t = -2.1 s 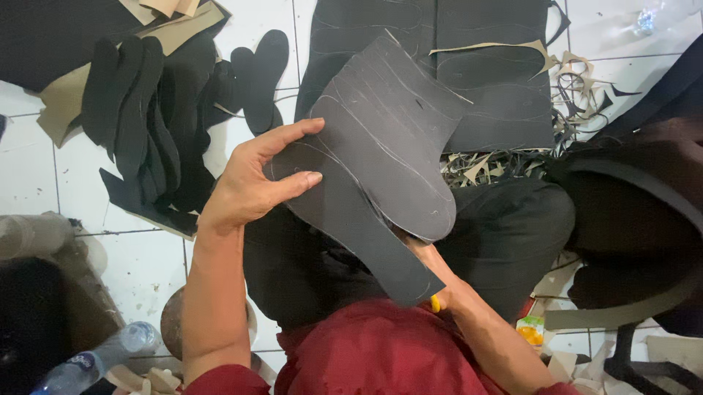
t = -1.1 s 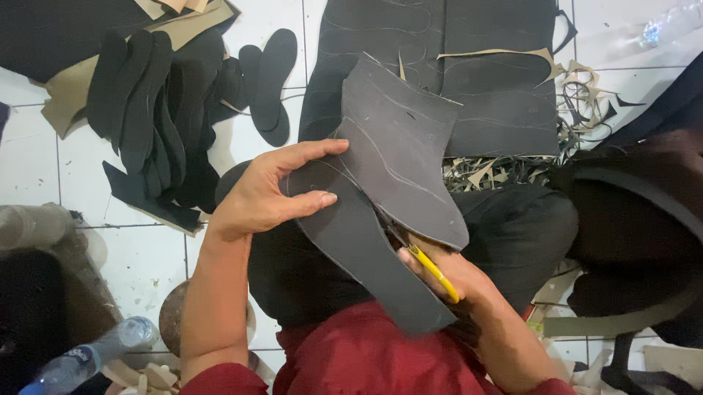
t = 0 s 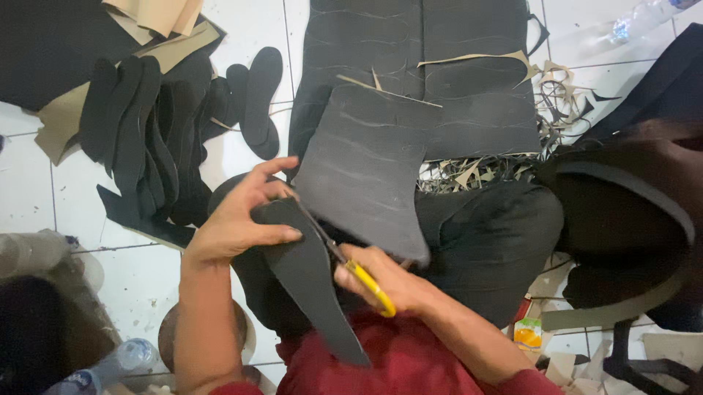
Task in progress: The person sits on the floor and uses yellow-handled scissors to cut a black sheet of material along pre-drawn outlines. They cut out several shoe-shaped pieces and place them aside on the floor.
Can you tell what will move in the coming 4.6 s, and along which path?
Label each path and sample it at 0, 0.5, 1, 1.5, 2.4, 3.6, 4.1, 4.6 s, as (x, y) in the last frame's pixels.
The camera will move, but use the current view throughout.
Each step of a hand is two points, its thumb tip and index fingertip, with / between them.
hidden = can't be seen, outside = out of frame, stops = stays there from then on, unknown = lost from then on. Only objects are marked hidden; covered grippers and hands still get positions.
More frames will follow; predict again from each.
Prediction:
yellow-handled scissors: (347, 263) (393, 223) (396, 244) (397, 249) (395, 253) (401, 252) (405, 247) (401, 246)
black shoe-shaped insole piece: (310, 276) (353, 196) (282, 105) (302, 116) (283, 123) (304, 119) (325, 131) (319, 126)
left hand: (297, 243)/(295, 161) (331, 213)/(296, 160) (338, 180)/(317, 141) (362, 197)/(332, 144) (342, 181)/(295, 129) (352, 195)/(326, 145) (363, 205)/(344, 154) (352, 192)/(335, 140)
right hand: (337, 274)/(349, 280) (369, 238)/(373, 237) (387, 260)/(376, 238) (391, 259)/(377, 255) (382, 271)/(383, 262) (388, 261)/(394, 265) (396, 255)/(396, 262) (393, 258)/(397, 260)

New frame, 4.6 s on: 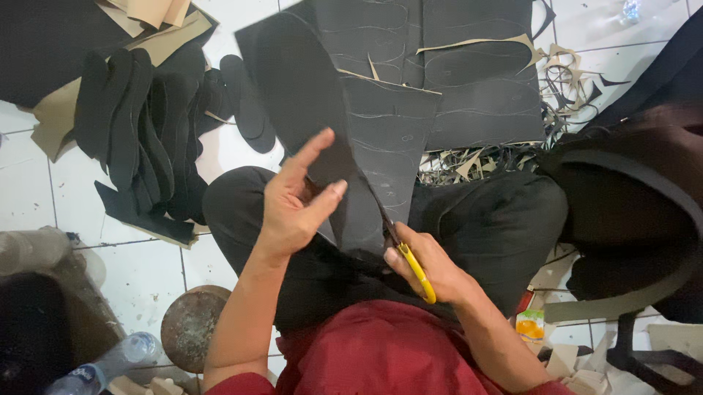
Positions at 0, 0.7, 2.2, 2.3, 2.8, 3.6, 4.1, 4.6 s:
yellow-handled scissors: (398, 240) (408, 246) hidden hidden (418, 226) (409, 227) (412, 229) (414, 224)
black shoe-shaped insole piece: (308, 118) (339, 151) (370, 193) (379, 198) (375, 199) (376, 221) (374, 221) (371, 233)
left hand: (344, 187)/(325, 133) (353, 195)/(342, 153) (373, 207)/(356, 157) (382, 216)/(369, 165) (375, 216)/(367, 165) (367, 197)/(352, 151) (368, 200)/(355, 153) (374, 213)/(371, 162)
right hand: (389, 253)/(393, 255) (390, 254)/(390, 255) (390, 254)/(386, 229) (392, 248)/(385, 209) (406, 228)/(394, 234) (404, 236)/(393, 234) (405, 235)/(401, 240) (402, 235)/(405, 233)

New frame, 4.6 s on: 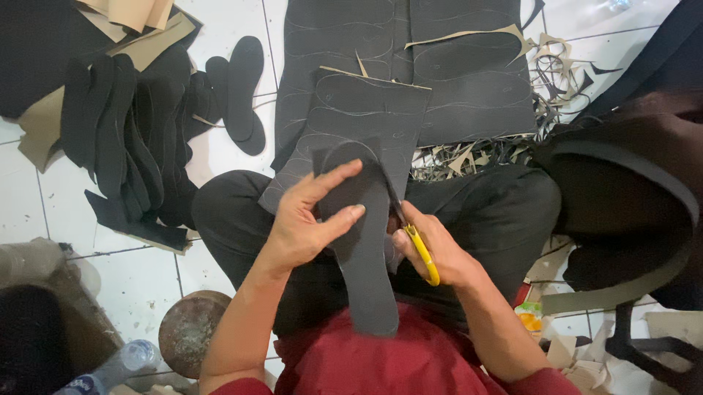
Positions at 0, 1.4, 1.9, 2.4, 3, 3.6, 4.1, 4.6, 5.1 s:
yellow-handled scissors: (405, 224) (421, 225) (424, 228) (405, 218) (409, 215) (415, 220) (401, 218) stops
black shoe-shaped insole piece: (360, 236) (328, 250) (308, 251) (317, 170) (294, 184) (283, 171) (312, 117) (276, 101) (280, 95)
left hand: (363, 215)/(357, 164) (346, 227)/(367, 187) (327, 232)/(354, 198) (351, 190)/(357, 192) (364, 181)/(367, 183) (361, 184)/(359, 195) (346, 161)/(297, 165) (353, 168)/(323, 133) (355, 176)/(326, 135)
right hand: (393, 236)/(397, 233) (412, 231)/(419, 234) (415, 238)/(429, 245) (395, 223)/(393, 234) (401, 220)/(388, 227) (406, 223)/(402, 232) (396, 223)/(392, 231) (396, 227)/(392, 239) (397, 229)/(394, 238)

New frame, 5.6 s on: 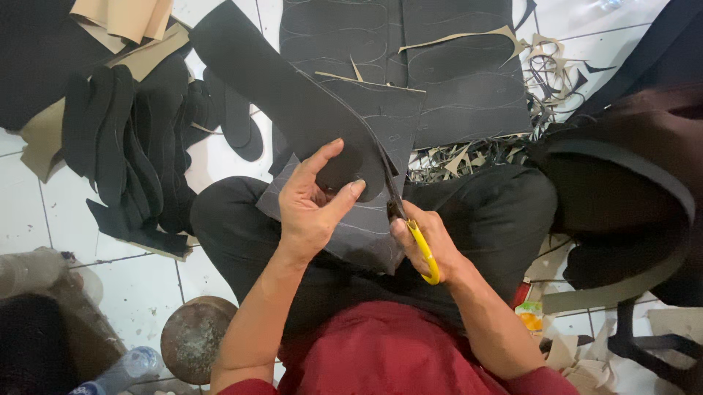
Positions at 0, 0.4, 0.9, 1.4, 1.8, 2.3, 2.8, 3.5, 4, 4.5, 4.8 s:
yellow-handled scissors: (405, 218) (404, 224) (400, 222) (405, 225) (400, 231) (402, 227) (399, 232) (407, 232) (400, 222) stops
black shoe-shaped insole piece: (291, 104) (299, 118) (312, 127) (315, 130) (311, 136) (333, 158) (331, 168) (356, 187) (361, 201) (361, 207) (356, 199)
left hand: (359, 186)/(335, 145) (339, 179)/(321, 142) (352, 184)/(328, 140) (352, 189)/(331, 138) (336, 170)/(319, 127) (355, 186)/(339, 138) (336, 167)/(320, 122) (361, 189)/(345, 142) (352, 185)/(339, 141) stops
right hand: (398, 222)/(396, 232) (398, 232)/(402, 240) (390, 231)/(388, 230) (400, 233)/(402, 240) (391, 239)/(400, 248) (395, 234)/(393, 234) (389, 238)/(392, 243) (390, 235)/(392, 240) (383, 249)/(374, 222) (378, 242)/(369, 215) (378, 236)/(369, 212)

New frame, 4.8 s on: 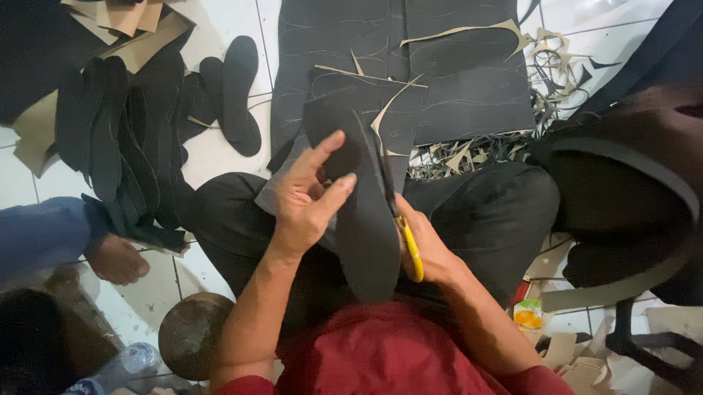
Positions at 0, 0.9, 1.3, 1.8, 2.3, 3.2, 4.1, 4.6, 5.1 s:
yellow-handled scissors: (399, 217) (401, 222) (401, 212) (404, 215) (410, 219) (419, 224) (391, 222) (400, 219) (404, 221)
black shoe-shaped insole piece: (356, 197) (363, 204) (372, 235) (363, 233) (347, 239) (309, 250) (270, 213) (278, 203) (264, 192)
left hand: (350, 183)/(337, 140) (354, 186)/(343, 145) (369, 199)/(360, 158) (362, 205)/(356, 162) (356, 209)/(359, 164) (336, 218)/(354, 176) (349, 172)/(363, 181) (361, 187)/(372, 201) (345, 183)/(355, 202)
right hand: (378, 235)/(369, 211) (386, 240)/(385, 237) (392, 221)/(383, 207) (397, 218)/(391, 221) (402, 223)/(406, 227) (410, 229)/(423, 236) (383, 233)/(381, 237) (392, 221)/(386, 226) (394, 225)/(398, 234)

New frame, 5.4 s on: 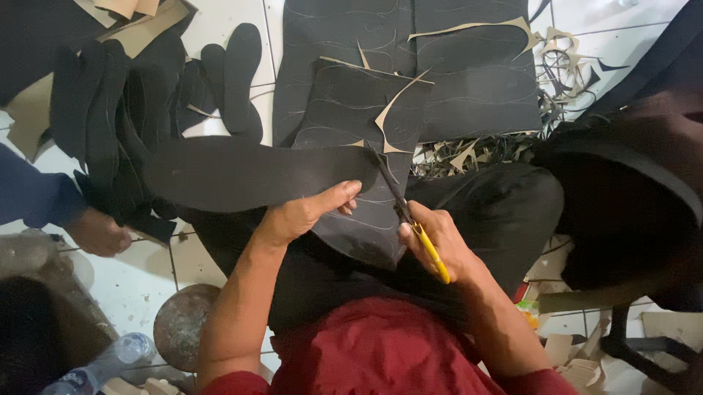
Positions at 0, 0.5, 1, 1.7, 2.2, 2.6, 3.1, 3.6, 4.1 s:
yellow-handled scissors: (412, 222) (394, 221) (401, 210) (404, 212) (406, 214) (411, 215) (453, 187) (446, 181) (440, 190)
black sheet with drawn outlines: (358, 137) (358, 137) (358, 137) (358, 137) (358, 137) (358, 137) (358, 137) (358, 137) (310, 174)
black shoe-shaped insole piece: (261, 173) (315, 133) (301, 132) (304, 118) (303, 113) (307, 108) (287, 101) (191, 102) (191, 102)
left hand: (350, 186)/(358, 198) (363, 165)/(339, 142) (372, 179)/(353, 150) (361, 172)/(344, 138) (352, 175)/(339, 141) (356, 177)/(344, 142) (310, 164)/(296, 125) (244, 168)/(256, 197) (325, 212)/(331, 196)
right hand: (405, 226)/(411, 234) (383, 223)/(381, 233) (390, 217)/(383, 215) (394, 213)/(390, 217) (399, 218)/(402, 227) (403, 219)/(410, 229) (450, 178)/(435, 198) (442, 171)/(426, 194) (431, 187)/(420, 208)

